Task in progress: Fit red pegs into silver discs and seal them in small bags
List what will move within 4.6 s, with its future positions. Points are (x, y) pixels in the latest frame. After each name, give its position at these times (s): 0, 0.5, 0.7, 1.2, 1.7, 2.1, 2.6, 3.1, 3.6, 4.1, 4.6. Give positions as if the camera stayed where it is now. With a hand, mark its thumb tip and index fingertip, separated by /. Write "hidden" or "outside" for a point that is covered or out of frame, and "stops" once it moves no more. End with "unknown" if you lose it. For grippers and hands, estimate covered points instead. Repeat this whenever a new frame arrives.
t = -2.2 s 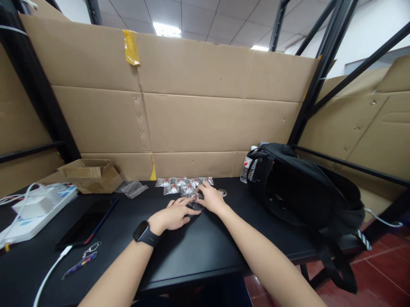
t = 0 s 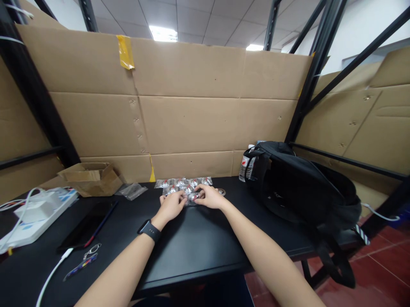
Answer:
small clear bag of discs: (192, 197) (202, 194) (200, 195) (200, 190) stops
silver disc: hidden hidden hidden hidden (220, 188) (214, 186) (188, 190) (188, 190) (192, 198) (196, 207) (196, 207)
red peg: hidden hidden hidden (170, 212) (178, 199) (186, 196) (185, 192) (187, 191) (194, 196) (196, 205) (196, 205)
left hand: (186, 199)/(186, 200) (181, 198)/(183, 195) (174, 196)/(176, 196) (168, 212)/(170, 212) (177, 201)/(177, 202) (187, 197)/(187, 197) (186, 191)/(187, 192) (186, 191)/(187, 192) (181, 194)/(182, 194) (172, 213)/(172, 215) (173, 219)/(174, 219)
right hand: (196, 200)/(195, 193) (209, 193)/(208, 187) (206, 195)/(205, 193) (209, 192)/(205, 188) (220, 197)/(217, 190) (212, 194)/(210, 187) (188, 198)/(189, 187) (190, 193)/(190, 192) (196, 196)/(196, 198) (203, 197)/(202, 197) (220, 197)/(216, 191)

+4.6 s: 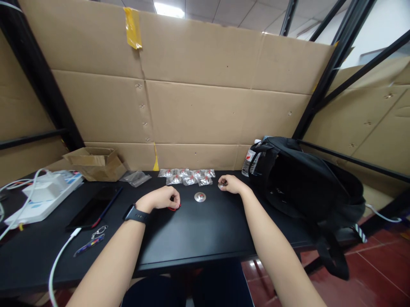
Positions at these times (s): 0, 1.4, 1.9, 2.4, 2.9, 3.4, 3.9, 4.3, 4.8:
silver disc: (200, 197) (200, 197) (200, 197) (200, 197) (200, 197) (200, 197) (200, 197) (199, 197) (196, 183)
silver disc: (222, 183) (202, 180) (195, 180) (194, 180) (194, 180) (192, 185) (191, 193) (190, 190) (191, 182)
red peg: (200, 195) (200, 195) (200, 195) (200, 195) (200, 195) (200, 195) (200, 195) (200, 193) (198, 183)
red peg: (176, 204) (187, 187) (191, 181) (191, 181) (192, 181) (191, 182) (190, 188) (188, 186) (188, 181)
left hand: (176, 207)/(177, 207) (187, 186)/(186, 187) (191, 181)/(192, 182) (190, 180)/(191, 180) (192, 181)/(192, 182) (190, 179)/(194, 176) (192, 190)/(191, 191) (188, 188)/(189, 190) (188, 184)/(187, 185)
right hand: (222, 190)/(219, 184) (199, 185)/(199, 178) (195, 185)/(196, 177) (194, 186)/(197, 180) (195, 185)/(197, 182) (194, 185)/(196, 187) (195, 190)/(196, 189) (203, 197)/(202, 196) (198, 183)/(198, 185)

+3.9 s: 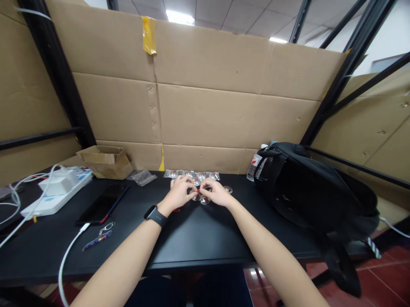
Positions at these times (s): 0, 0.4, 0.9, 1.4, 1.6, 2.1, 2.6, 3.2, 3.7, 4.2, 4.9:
small clear zip bag: (143, 177) (143, 177) (143, 177) (143, 177) (143, 177) (134, 176) (184, 177) (201, 192) (204, 194) stops
silver disc: (204, 200) (204, 199) (202, 185) (198, 186) (199, 184) (208, 179) (214, 178) (213, 194) (214, 198) (217, 198) (212, 194)
silver disc: (195, 195) (195, 192) (196, 184) (196, 185) (197, 184) (206, 179) (212, 178) (211, 194) (212, 198) (215, 199) (211, 194)
red peg: (204, 199) (205, 196) (204, 185) (200, 186) (201, 184) hidden hidden (216, 191) (217, 195) (219, 194) (214, 192)
left hand: (197, 192)/(196, 193) (193, 190)/(193, 191) (193, 186)/(192, 187) (197, 186)/(196, 188) (197, 186)/(197, 186) (161, 181)/(157, 174) (182, 182)/(183, 182) (205, 217)/(210, 205) (204, 216)/(209, 201) (203, 215)/(208, 202) (202, 212)/(208, 201)
right hand: (200, 192)/(201, 192) (207, 199)/(206, 199) (204, 186)/(204, 188) (200, 185)/(202, 186) (202, 185)/(201, 180) (204, 185)/(205, 175) (208, 183)/(210, 175) (214, 203)/(214, 195) (215, 206)/(215, 200) (217, 205)/(217, 199) (210, 201)/(211, 196)

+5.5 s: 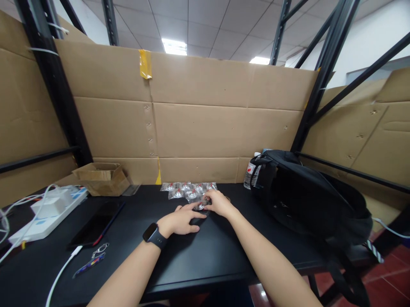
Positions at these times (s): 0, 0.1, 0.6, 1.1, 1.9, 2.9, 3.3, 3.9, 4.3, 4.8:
small clear zip bag: (201, 207) (200, 207) (203, 208) (201, 201) (199, 205) (156, 192) (159, 193) stops
left hand: (197, 230)/(206, 217) (196, 231)/(206, 218) (195, 220)/(201, 217) (193, 204)/(193, 206) (193, 210)/(195, 206) (158, 191)/(157, 191) (162, 191)/(155, 193) (169, 195)/(160, 198) (168, 192)/(159, 192) (177, 221)/(179, 217)
right hand: (205, 209)/(204, 202) (203, 209)/(204, 201) (202, 206)/(200, 197) (206, 204)/(206, 204) (207, 211)/(199, 203) (214, 196)/(211, 193) (220, 203)/(219, 195) (220, 204)/(219, 197) (223, 203)/(221, 196) (219, 207)/(216, 199)

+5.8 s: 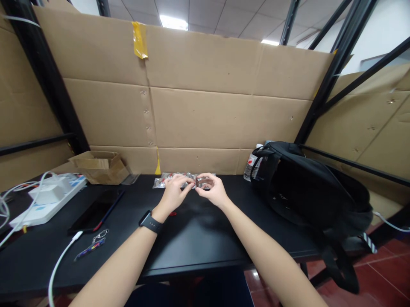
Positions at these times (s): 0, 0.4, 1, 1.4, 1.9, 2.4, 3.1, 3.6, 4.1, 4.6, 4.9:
silver disc: (197, 182) (196, 182) (196, 182) (195, 184) (198, 184) (197, 195) (199, 200) stops
silver disc: hidden hidden hidden hidden hidden hidden (215, 196) (218, 198) (218, 197) (215, 193) (207, 185)
red peg: (193, 185) (192, 184) (193, 183) (193, 184) (199, 184) (198, 193) (199, 198) stops
red peg: (173, 214) hidden hidden hidden hidden hidden (180, 206) (187, 193) (188, 194) (190, 193) (189, 189)
left hand: (193, 184)/(194, 185) (192, 183)/(194, 183) (192, 184)/(194, 184) (192, 183)/(192, 183) (192, 183)/(194, 180) (194, 194)/(194, 189) (180, 204)/(180, 206) (189, 195)/(188, 195) (190, 195)/(191, 190) (192, 192)/(193, 193) (191, 190)/(192, 189)
right hand: (197, 190)/(198, 179) (196, 190)/(197, 180) (196, 190)/(198, 180) (197, 186)/(196, 182) (198, 185)/(198, 188) (198, 190)/(199, 192) (217, 203)/(212, 192) (219, 204)/(215, 194) (218, 204)/(214, 193) (217, 199)/(213, 191) (207, 194)/(204, 187)

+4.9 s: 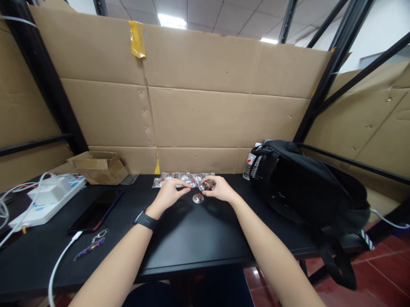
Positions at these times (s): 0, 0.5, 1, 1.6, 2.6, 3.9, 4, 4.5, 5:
silver disc: (198, 199) (198, 199) (198, 199) (198, 199) (198, 199) (198, 199) (198, 199) (197, 198) (196, 187)
silver disc: (206, 184) (195, 183) (195, 182) (195, 181) (195, 184) (191, 194) (189, 195) (189, 193) (193, 186)
red peg: (199, 197) (199, 197) (199, 197) (199, 197) (199, 197) (199, 197) (199, 197) (198, 196) (198, 187)
right hand: (206, 194)/(203, 186) (196, 192)/(197, 179) (195, 192)/(197, 178) (196, 192)/(197, 177) (195, 187)/(196, 189) (196, 196)/(195, 192) (197, 198)/(196, 190) (200, 196)/(199, 197) (196, 186)/(198, 187)

